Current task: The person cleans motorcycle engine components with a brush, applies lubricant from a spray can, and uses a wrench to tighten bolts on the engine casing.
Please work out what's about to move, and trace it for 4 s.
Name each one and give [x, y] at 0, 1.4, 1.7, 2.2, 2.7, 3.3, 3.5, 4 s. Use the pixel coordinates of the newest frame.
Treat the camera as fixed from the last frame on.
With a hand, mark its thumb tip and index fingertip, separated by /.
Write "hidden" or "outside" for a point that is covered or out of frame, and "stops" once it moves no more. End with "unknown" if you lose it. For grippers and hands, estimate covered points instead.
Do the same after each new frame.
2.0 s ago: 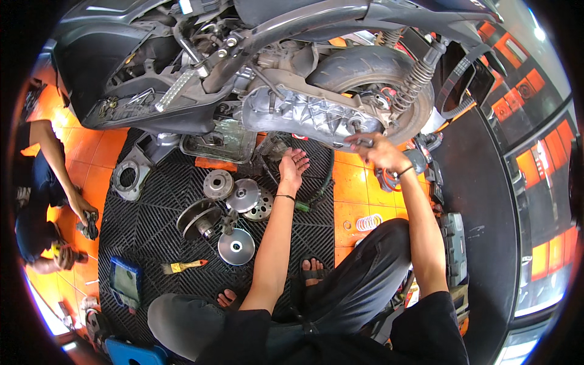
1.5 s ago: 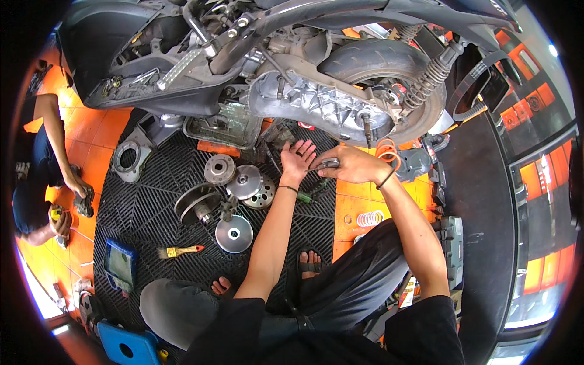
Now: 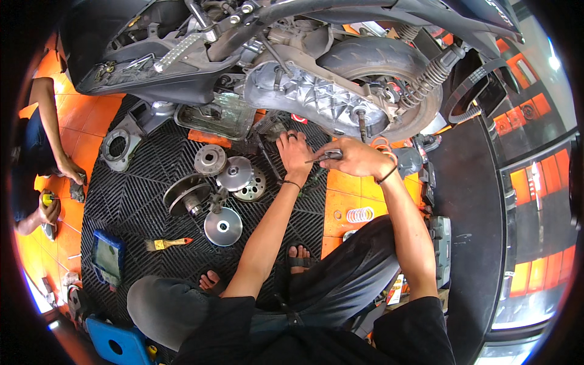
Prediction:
metal needle-nose pliers: [328, 155] [333, 148] [334, 147] [335, 148] [335, 144] [337, 142] stops
small dark dowel pin: hidden hidden [286, 143] [288, 144] [293, 144] [292, 146] [290, 146] [304, 144]
left hand: [306, 146]/[301, 137] [278, 132]/[288, 132] [278, 128]/[294, 129] [278, 131]/[294, 128] [285, 130]/[299, 129] [287, 131]/[297, 138] [287, 130]/[298, 137] [308, 140]/[302, 148]
right hand: [325, 164]/[319, 157] [329, 157]/[323, 151] [329, 155]/[324, 150] [328, 156]/[323, 152] [329, 154]/[324, 149] [332, 151]/[329, 146] stops

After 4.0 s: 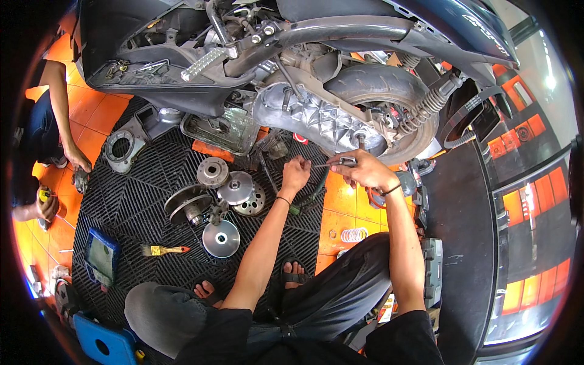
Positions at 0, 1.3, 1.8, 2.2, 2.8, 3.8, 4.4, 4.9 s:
small dark dowel pin: [305, 164] [313, 161] [318, 160] [316, 157] [313, 157] [312, 152] [308, 155] [299, 151]
left hand: [309, 160]/[303, 167] [311, 154]/[315, 156] [314, 157]/[316, 155] [312, 158]/[314, 155] [312, 157]/[313, 151] [312, 156]/[312, 148] [307, 157]/[306, 151] [297, 150]/[296, 146]

